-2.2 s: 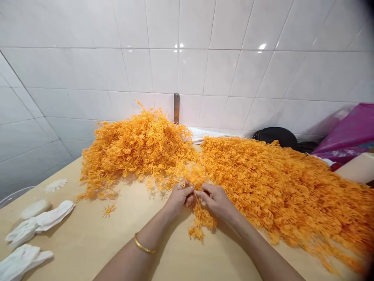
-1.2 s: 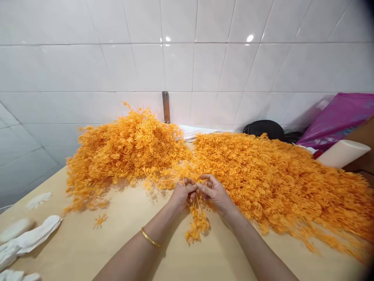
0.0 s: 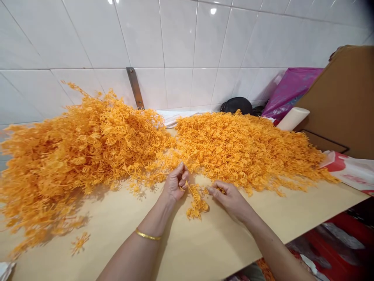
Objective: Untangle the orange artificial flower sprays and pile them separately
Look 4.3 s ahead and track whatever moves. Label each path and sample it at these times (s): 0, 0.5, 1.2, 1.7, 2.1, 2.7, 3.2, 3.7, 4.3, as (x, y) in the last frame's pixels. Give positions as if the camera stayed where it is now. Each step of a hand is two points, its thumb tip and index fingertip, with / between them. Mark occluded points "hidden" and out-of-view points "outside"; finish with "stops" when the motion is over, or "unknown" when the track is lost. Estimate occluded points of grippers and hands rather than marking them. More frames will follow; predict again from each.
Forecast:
tangled orange flower sprays: (192, 186) (191, 184) (190, 183) (190, 184) (189, 183) (188, 184) (188, 181) (184, 172) (182, 167)
left hand: (183, 163)/(186, 169) (178, 160)/(181, 167) (179, 160)/(182, 167) (181, 160)/(185, 169) (182, 161)/(186, 171) (179, 159)/(185, 169) (183, 160)/(187, 171) (176, 158)/(180, 166) (176, 161)/(176, 173)
right hand: (208, 189)/(213, 197) (214, 172)/(215, 176) (213, 185)/(209, 176) (198, 188)/(208, 197) (198, 197)/(205, 212) (223, 206)/(218, 210) (200, 195)/(201, 201) (207, 210)/(209, 217) (201, 196)/(195, 192)

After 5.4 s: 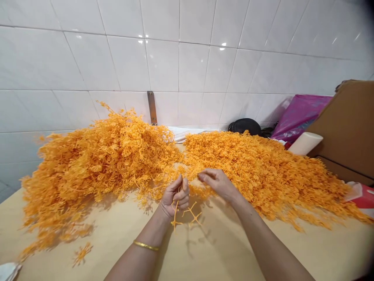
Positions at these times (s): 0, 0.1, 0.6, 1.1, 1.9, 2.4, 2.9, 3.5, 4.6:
tangled orange flower sprays: (185, 183) (184, 183) (193, 180) (194, 180) (194, 181) (196, 180) (197, 183) (200, 186) (186, 179)
left hand: (181, 175)/(182, 189) (180, 176)/(181, 189) (188, 176)/(197, 185) (187, 178)/(186, 180) (186, 173)/(182, 184) (189, 177)/(187, 181) (192, 179)/(191, 182) (191, 178)/(195, 184) (188, 179)/(184, 179)
right hand: (200, 175)/(200, 181) (192, 186)/(191, 186) (210, 169)/(209, 167) (212, 168)/(211, 165) (201, 178)/(202, 174) (204, 175)/(209, 160) (206, 171)/(205, 174) (220, 164)/(221, 167) (192, 186)/(188, 185)

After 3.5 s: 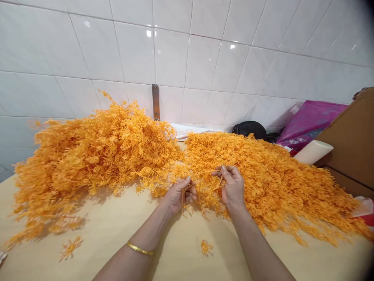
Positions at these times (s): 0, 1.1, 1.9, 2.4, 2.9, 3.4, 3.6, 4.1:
tangled orange flower sprays: (200, 187) (186, 179) (189, 176) (181, 180) (187, 176) (190, 179) (189, 179) (194, 182)
left hand: (191, 178)/(194, 185) (188, 179)/(184, 178) (196, 184)/(192, 182) (189, 178)/(183, 182) (197, 184)/(192, 183) (192, 178)/(191, 183) (196, 180)/(191, 185) (200, 184)/(195, 190)
right hand: (223, 166)/(224, 170) (192, 187)/(187, 185) (196, 184)/(191, 177) (192, 200)/(182, 197) (188, 184)/(193, 180) (197, 180)/(194, 175) (197, 179)/(194, 174) (207, 173)/(206, 176)

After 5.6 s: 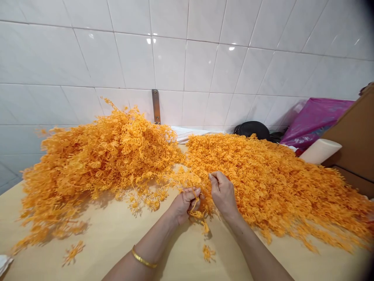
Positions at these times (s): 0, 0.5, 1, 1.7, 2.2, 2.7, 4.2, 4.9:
tangled orange flower sprays: (199, 194) (200, 195) (203, 196) (203, 198) (202, 194) (202, 195) (186, 195) (183, 190)
left hand: (202, 189)/(203, 199) (201, 190)/(201, 200) (206, 194)/(204, 205) (209, 195)/(206, 208) (203, 191)/(203, 203) (206, 194)/(205, 206) (186, 180)/(189, 190) (186, 179)/(188, 188)
right hand: (211, 175)/(210, 182) (222, 170)/(220, 167) (218, 170)/(217, 180) (230, 164)/(227, 172) (224, 167)/(222, 169) (204, 182)/(209, 181) (236, 157)/(238, 156) (188, 207)/(189, 206)

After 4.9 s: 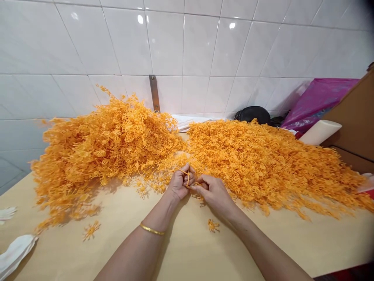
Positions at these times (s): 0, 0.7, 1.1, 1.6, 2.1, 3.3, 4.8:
tangled orange flower sprays: (187, 173) (190, 168) (190, 170) (192, 170) (199, 172) (194, 170) (201, 171)
left hand: (189, 163)/(192, 172) (189, 161)/(192, 172) (189, 162)/(193, 172) (189, 161)/(193, 172) (193, 161)/(196, 173) (191, 162)/(193, 172) (199, 170)/(202, 174)
right hand: (193, 188)/(194, 188) (254, 153)/(253, 162) (209, 183)/(210, 185) (209, 179)/(211, 187) (221, 170)/(223, 184) unknown

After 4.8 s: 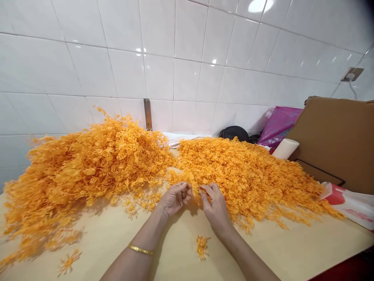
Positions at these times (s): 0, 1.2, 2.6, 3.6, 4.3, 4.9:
tangled orange flower sprays: (190, 186) (193, 187) (194, 188) (196, 189) (193, 188) (183, 182)
left hand: (188, 185)/(191, 189) (191, 187)/(192, 187) (193, 189)/(190, 188) (199, 192)/(195, 189) (195, 195)/(191, 189) (185, 185)/(179, 186)
right hand: (204, 193)/(198, 188) (201, 188)/(201, 191) (200, 189)/(196, 199) (202, 187)/(205, 195) (195, 199)/(198, 196) (195, 212)/(191, 216)

